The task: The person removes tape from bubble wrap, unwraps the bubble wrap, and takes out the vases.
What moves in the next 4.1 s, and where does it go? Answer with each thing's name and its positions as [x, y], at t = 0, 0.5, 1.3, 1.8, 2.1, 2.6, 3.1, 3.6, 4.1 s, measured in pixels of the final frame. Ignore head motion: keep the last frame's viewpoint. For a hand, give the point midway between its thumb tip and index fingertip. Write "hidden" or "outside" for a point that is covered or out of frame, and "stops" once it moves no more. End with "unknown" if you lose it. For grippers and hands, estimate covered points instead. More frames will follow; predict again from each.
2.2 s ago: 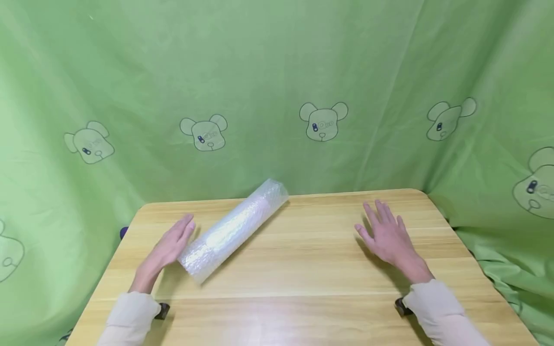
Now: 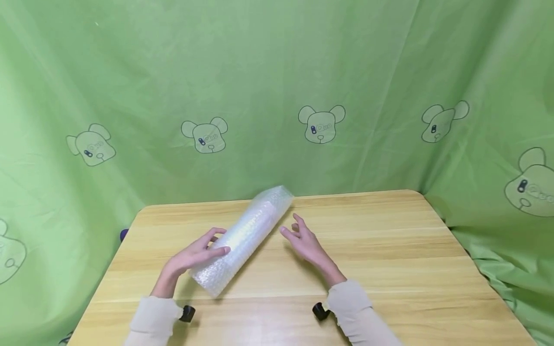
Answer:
clear bubble wrap sheet: [243, 240] [246, 243] [250, 244] [271, 241] [283, 243] [292, 245] [293, 247] [286, 247] [288, 246]
white ribbed vase: [245, 236] [248, 238] [252, 237] [273, 235] [285, 235] [291, 236] [292, 238] [285, 238] [287, 239]
left hand: [241, 240] [244, 242] [255, 246] [275, 245] [285, 243] [297, 246] [296, 241] [292, 235] [293, 236]
right hand: [302, 219] [292, 217] [283, 213] [302, 212] [311, 214] [314, 212] [311, 216] stops

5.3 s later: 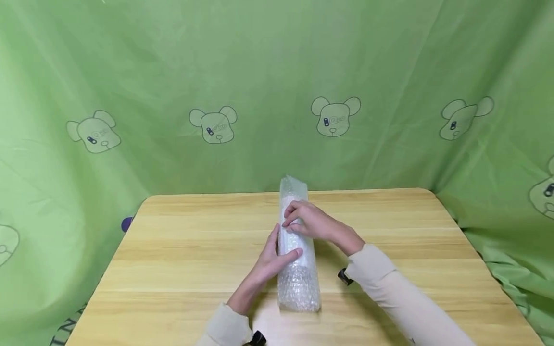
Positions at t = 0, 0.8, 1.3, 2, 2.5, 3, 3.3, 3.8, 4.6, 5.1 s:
clear bubble wrap sheet: [297, 244] [299, 241] [298, 241] [303, 242] [317, 242] [331, 242] [334, 242] [338, 242] stops
white ribbed vase: [296, 236] [298, 234] [298, 235] [302, 236] [316, 234] [329, 233] stops
left hand: [301, 233] [303, 230] [302, 230] [305, 232] [320, 232] [333, 231] stops
right hand: [299, 227] [300, 223] [300, 224] [305, 222] [322, 219] [339, 219] [350, 218] [373, 217] [375, 238] [367, 232]

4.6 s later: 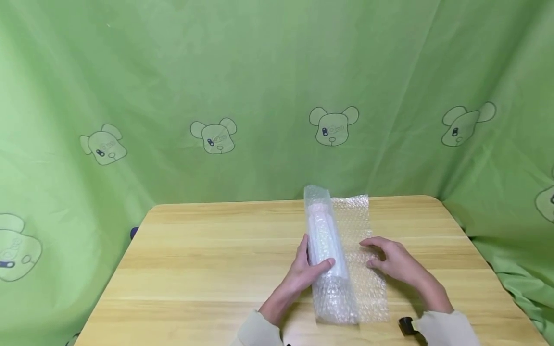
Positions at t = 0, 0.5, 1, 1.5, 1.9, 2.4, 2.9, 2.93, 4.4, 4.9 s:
clear bubble wrap sheet: [339, 256] [338, 256] [337, 255] [333, 256] [331, 256] [329, 256] [324, 256] [324, 256] [316, 256] [314, 256]
white ribbed vase: [325, 243] [325, 243] [319, 243] [311, 244] [308, 244] [302, 244] [293, 244] [293, 245] [282, 245] [279, 246]
left hand: [330, 244] [329, 243] [324, 244] [314, 246] [321, 238] [311, 242] [294, 245] [294, 245] [286, 244] [289, 247]
right hand: [375, 251] [367, 244] [362, 255] unknown

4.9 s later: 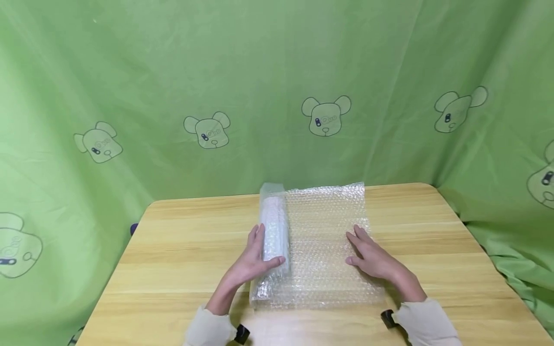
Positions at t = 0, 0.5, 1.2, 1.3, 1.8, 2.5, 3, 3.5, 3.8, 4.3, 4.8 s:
clear bubble wrap sheet: [310, 246] [310, 246] [300, 245] [299, 245] [294, 246] stops
left hand: [286, 238] [282, 233] [245, 236] [239, 236] [224, 229] [262, 236] [261, 242] stops

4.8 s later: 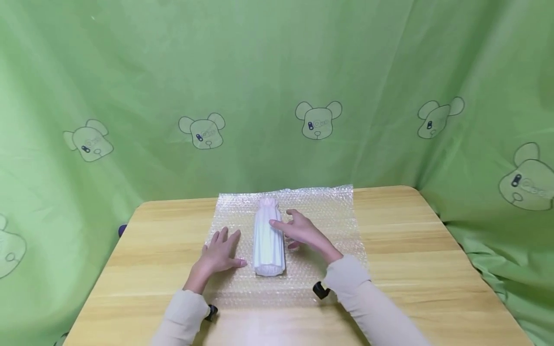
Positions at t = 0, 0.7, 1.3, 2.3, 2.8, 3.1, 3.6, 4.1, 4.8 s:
clear bubble wrap sheet: [286, 245] [286, 245] [285, 246] [283, 252] [284, 259] [283, 262] [285, 263] [288, 266] [289, 269]
white ribbed vase: [269, 237] [269, 236] [273, 235] [292, 190] [291, 169] [290, 164] [289, 168] [288, 172] [287, 177]
left hand: [256, 245] [258, 245] [259, 244] [261, 248] [261, 255] [262, 257] [265, 256] [264, 258] [265, 261]
right hand: [294, 215] [280, 225] [285, 223] [308, 174] [306, 156] [306, 154] [306, 158] [304, 163] [302, 169]

